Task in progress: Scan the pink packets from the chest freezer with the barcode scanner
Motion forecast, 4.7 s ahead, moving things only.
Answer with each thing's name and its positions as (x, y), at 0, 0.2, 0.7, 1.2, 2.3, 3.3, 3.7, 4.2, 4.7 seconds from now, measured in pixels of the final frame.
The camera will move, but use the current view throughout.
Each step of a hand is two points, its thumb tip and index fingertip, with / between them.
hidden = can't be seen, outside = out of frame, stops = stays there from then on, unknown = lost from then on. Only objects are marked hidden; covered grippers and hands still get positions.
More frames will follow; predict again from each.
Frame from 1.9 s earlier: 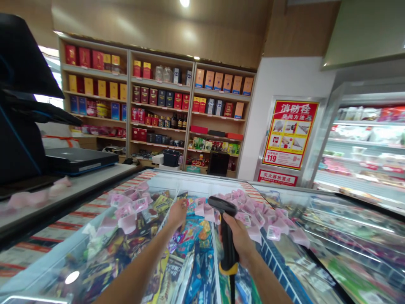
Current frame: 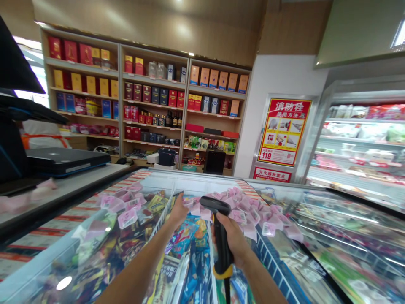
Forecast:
black and yellow barcode scanner: (220, 235) (219, 236) (206, 246) (198, 256) (216, 236) (215, 236) (224, 229) (212, 236) (209, 240)
small pink packet: (127, 219) (127, 219) (132, 217) (156, 206) (185, 210) (185, 210) hidden hidden hidden
small pink packet: hidden hidden hidden hidden (139, 200) (183, 198) (203, 201) hidden hidden
right hand: (218, 212)/(213, 222) (216, 213)/(212, 224) (202, 221)/(199, 237) (192, 229)/(192, 245) (213, 214)/(209, 224) (213, 213)/(210, 229) (222, 209)/(219, 223) (209, 214)/(207, 228) (204, 217)/(203, 233)

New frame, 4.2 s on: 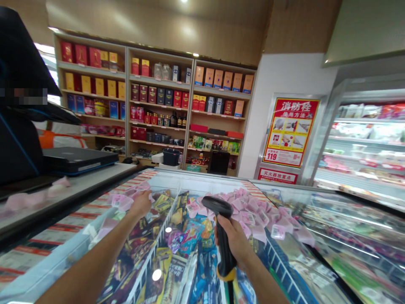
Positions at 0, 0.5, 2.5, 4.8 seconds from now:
black and yellow barcode scanner: (222, 236) (219, 240) (209, 244) (193, 253)
right hand: (219, 214)/(217, 229) (215, 218)/(213, 234) (207, 221)/(203, 236) (189, 223)/(184, 238)

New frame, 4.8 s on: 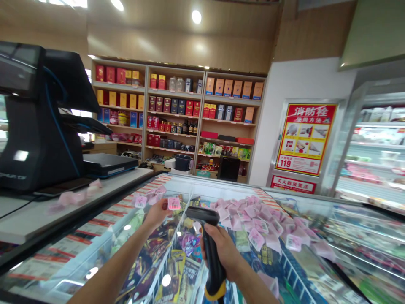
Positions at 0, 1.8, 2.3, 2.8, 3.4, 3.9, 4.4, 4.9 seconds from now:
black and yellow barcode scanner: (210, 251) (224, 233) (222, 243) (219, 248) (226, 245) (227, 241) (219, 250) (217, 251)
small pink packet: hidden hidden (159, 208) (174, 203) (185, 206) (202, 210) hidden hidden
small pink packet: hidden hidden (136, 234) (136, 234) (136, 234) (136, 234) (138, 239) (177, 208)
left hand: (172, 212)/(173, 203) (163, 195)/(163, 192) (153, 211)/(157, 202) (173, 209)/(177, 197) (182, 211)/(184, 203) (191, 214)/(193, 207) (141, 234)/(150, 230) (173, 207)/(174, 207)
right hand: (206, 223)/(202, 237) (223, 221)/(219, 233) (219, 224)/(215, 241) (216, 224)/(213, 240) (224, 219)/(218, 230) (224, 218)/(219, 229) (215, 224)/(211, 236) (213, 226)/(209, 241)

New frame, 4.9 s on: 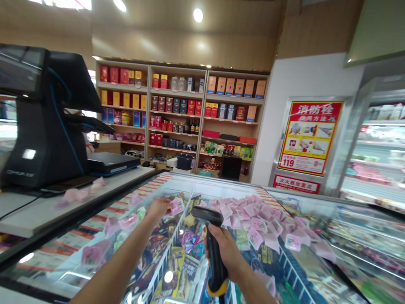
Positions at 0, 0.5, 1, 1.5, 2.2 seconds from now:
black and yellow barcode scanner: (213, 248) (220, 239) (239, 227) (222, 239) (230, 239)
small pink packet: (176, 206) (187, 211) (201, 211) hidden hidden
small pink packet: (128, 223) (128, 223) (128, 223) (143, 214) (198, 205)
left hand: (173, 205)/(174, 205) (182, 203)/(181, 204) unknown
right hand: (210, 224)/(206, 238) (218, 217)/(214, 231) (236, 211)/(236, 223) (219, 218)/(217, 234) (226, 217)/(224, 233)

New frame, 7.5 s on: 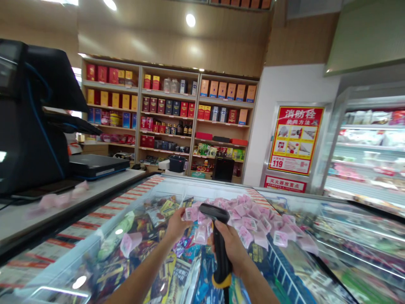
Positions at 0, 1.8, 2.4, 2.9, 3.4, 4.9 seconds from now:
black and yellow barcode scanner: (219, 244) (217, 246) (221, 238) (211, 222) (140, 227) (85, 232)
small pink packet: (130, 243) (186, 229) hidden hidden hidden hidden
left hand: (190, 223)/(191, 211) (183, 210)/(179, 206) unknown
right hand: (216, 219)/(212, 231) (214, 221)/(210, 236) (218, 217)/(214, 232) (210, 206)/(206, 212) (198, 226)/(199, 222) (195, 227)/(196, 218)

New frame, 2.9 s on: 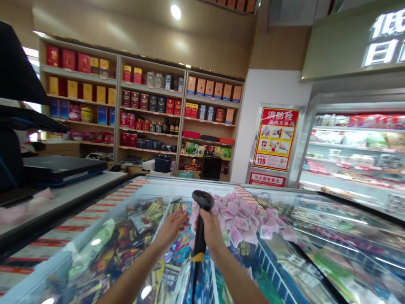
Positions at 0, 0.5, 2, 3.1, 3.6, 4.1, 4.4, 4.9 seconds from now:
black and yellow barcode scanner: (201, 225) (121, 239) (45, 254) (18, 246) outside outside (42, 260) (82, 252)
small pink packet: hidden hidden (149, 235) (141, 220) (103, 215) (88, 220) stops
small pink packet: hidden hidden hidden hidden hidden hidden (190, 219) (180, 213)
left hand: (187, 210)/(190, 213) (138, 213)/(138, 224) (73, 231)/(78, 238) (64, 223)/(47, 238) outside (45, 248)/(22, 269) (81, 236)/(68, 252) (104, 235)/(99, 245)
right hand: (200, 208)/(196, 215) (187, 230)/(188, 225) (184, 231)/(185, 222) (168, 211)/(168, 208) (129, 215)/(132, 208) (193, 234)/(192, 215) (191, 232)/(188, 219) (182, 213)/(182, 216)

